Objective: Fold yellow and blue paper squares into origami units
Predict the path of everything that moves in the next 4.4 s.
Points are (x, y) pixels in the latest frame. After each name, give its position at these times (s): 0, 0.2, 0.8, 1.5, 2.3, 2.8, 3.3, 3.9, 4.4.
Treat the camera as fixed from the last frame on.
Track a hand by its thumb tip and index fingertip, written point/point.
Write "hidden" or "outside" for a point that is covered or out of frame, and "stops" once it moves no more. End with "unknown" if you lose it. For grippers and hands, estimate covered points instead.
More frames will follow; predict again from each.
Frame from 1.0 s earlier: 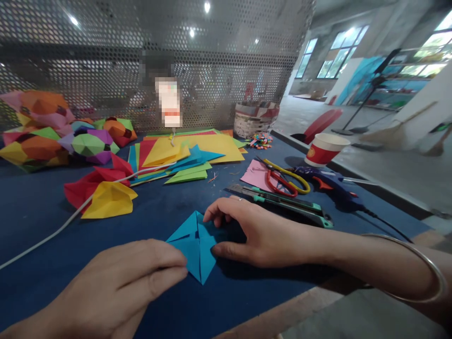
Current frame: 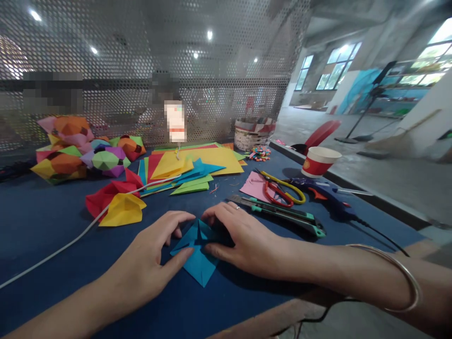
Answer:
blue origami paper: (199, 249) (198, 248) (200, 233) (186, 233) (174, 245) (171, 257) (175, 247) (178, 249) (177, 231)
left hand: (188, 244)/(196, 221) (184, 233)/(193, 215) (183, 233)/(177, 204) (174, 236)/(170, 203) (174, 226)/(157, 237) (172, 220)/(164, 228) (174, 235)/(174, 223) (171, 228)/(154, 219) (162, 218)/(159, 200)
right hand: (207, 250)/(202, 223) (198, 260)/(203, 214) (208, 232)/(205, 198) (183, 247)/(191, 232) (170, 266)/(186, 253) (169, 281)/(190, 263) (168, 262)/(187, 249) (176, 250)/(192, 250) (179, 232)/(194, 239)

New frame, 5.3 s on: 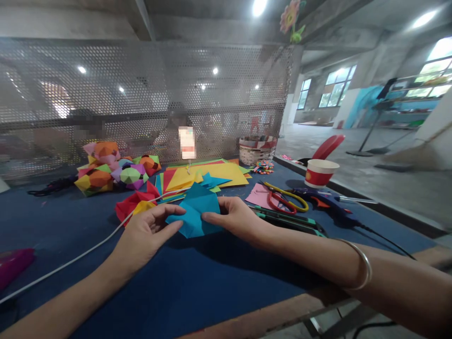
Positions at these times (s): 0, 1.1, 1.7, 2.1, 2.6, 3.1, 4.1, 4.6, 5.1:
blue origami paper: (197, 215) (197, 221) (200, 224) (200, 227) (201, 230) (195, 224) (194, 223) (191, 228) (191, 228)
left hand: (187, 220)/(185, 212) (187, 224)/(186, 212) (188, 226)/(189, 216) (190, 230)/(192, 209) (185, 228)/(191, 224) (179, 220)/(181, 226) (183, 225)/(177, 229) (188, 227)/(184, 231) (195, 228)/(183, 237)
right hand: (200, 216)/(202, 220) (195, 226)/(204, 229) (193, 218)/(195, 225) (195, 224)/(199, 229) (194, 227)/(204, 234) (192, 234)/(197, 232) (195, 229)/(201, 195) (197, 229)/(192, 228) (198, 227)/(196, 231)

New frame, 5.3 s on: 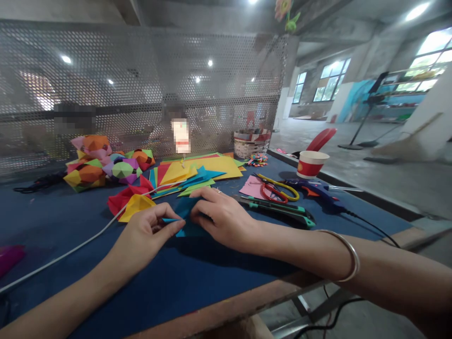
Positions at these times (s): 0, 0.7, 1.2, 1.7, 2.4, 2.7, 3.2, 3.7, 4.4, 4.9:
blue origami paper: (184, 218) (184, 213) (186, 218) (188, 221) (188, 227) (188, 227) (186, 223) (184, 211) (187, 213) (191, 214)
left hand: (187, 221)/(179, 229) (178, 215)/(175, 217) (180, 215)/(176, 218) (181, 217)/(179, 224) (180, 221)/(181, 226) (179, 219)/(179, 225) (177, 221)/(181, 219) (187, 215)/(182, 225) (199, 230)/(176, 243) (199, 232)/(179, 242)
right hand: (194, 215)/(192, 220) (194, 215)/(189, 186) (193, 222)/(192, 226) (195, 223)/(204, 232) (192, 230)/(187, 227) (194, 229)/(194, 232) (199, 223)/(194, 225) (188, 220)/(191, 230) (189, 211)/(188, 218) (193, 207)/(187, 214)

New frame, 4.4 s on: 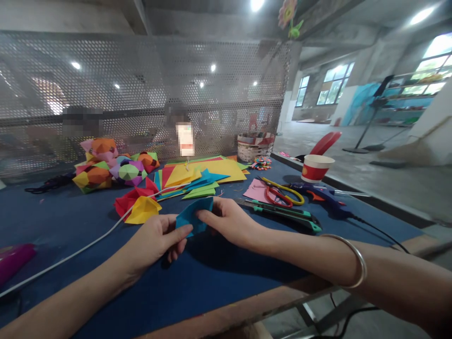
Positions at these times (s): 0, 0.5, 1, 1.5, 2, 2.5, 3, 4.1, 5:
blue origami paper: (193, 216) (197, 216) (197, 218) (196, 217) (195, 218) (196, 219) (191, 211) (193, 206) (188, 222)
left hand: (205, 232)/(182, 245) (205, 234)/(185, 244) (207, 236)/(188, 244) (206, 236)/(190, 248) (210, 235)/(188, 247) (212, 242)/(191, 257) (203, 229)/(184, 246) (204, 226)/(187, 239) (199, 227)/(191, 229)
right hand: (195, 213)/(194, 221) (199, 209)/(193, 217) (201, 210)/(195, 216) (201, 210)/(199, 215) (198, 209)/(195, 214) (203, 212)/(202, 215) (189, 222)/(192, 222) (196, 210)/(201, 215) (194, 222)/(191, 213)

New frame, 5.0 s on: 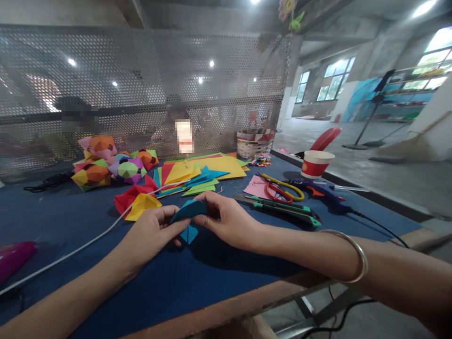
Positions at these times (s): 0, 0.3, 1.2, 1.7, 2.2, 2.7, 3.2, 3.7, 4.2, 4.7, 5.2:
blue origami paper: (189, 218) (181, 206) (177, 221) (184, 221) (188, 222) (190, 217) (192, 210) (193, 208) (190, 210) (191, 209) (199, 217)
left hand: (199, 223)/(191, 226) (193, 213)/(183, 220) (197, 225)/(189, 219) (196, 226)/(189, 224) (198, 230)/(193, 228) (191, 229)/(187, 233) (194, 223)/(181, 234) (196, 219)/(184, 233) (191, 219)/(186, 230) (187, 212)/(182, 230) (190, 223)/(183, 240)
right hand: (194, 218)/(191, 210) (207, 208)/(194, 192) (190, 224)/(191, 224) (194, 220)/(188, 205) (196, 225)/(205, 226) (195, 220)/(200, 220) (197, 214)/(201, 216) (199, 212)/(201, 215) (196, 218)/(194, 219) (197, 209)/(201, 219) (200, 215)/(195, 217)

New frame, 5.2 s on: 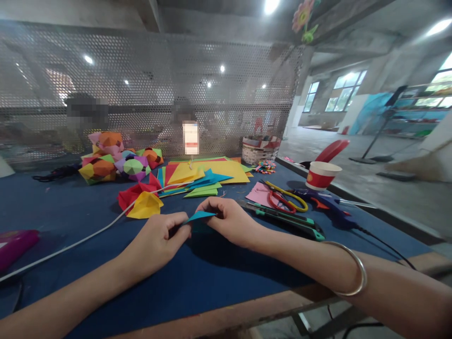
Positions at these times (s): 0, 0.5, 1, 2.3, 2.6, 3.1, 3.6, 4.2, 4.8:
blue origami paper: (200, 219) (193, 213) (187, 217) (188, 205) (188, 204) (190, 210) (143, 173) (138, 168) (134, 184)
left hand: (191, 225)/(183, 242) (192, 217)/(184, 233) (190, 216)/(187, 222) (189, 207)/(175, 224) (186, 206)/(173, 222) (170, 206)/(177, 206) (150, 176)/(152, 181) (136, 173)/(134, 176) (125, 188)/(113, 191)
right hand: (201, 218)/(197, 219) (196, 216)/(196, 221) (196, 225)/(209, 231) (202, 213)/(211, 222) (203, 212)/(210, 221) (208, 212)/(205, 215) (201, 217)/(197, 219) stops

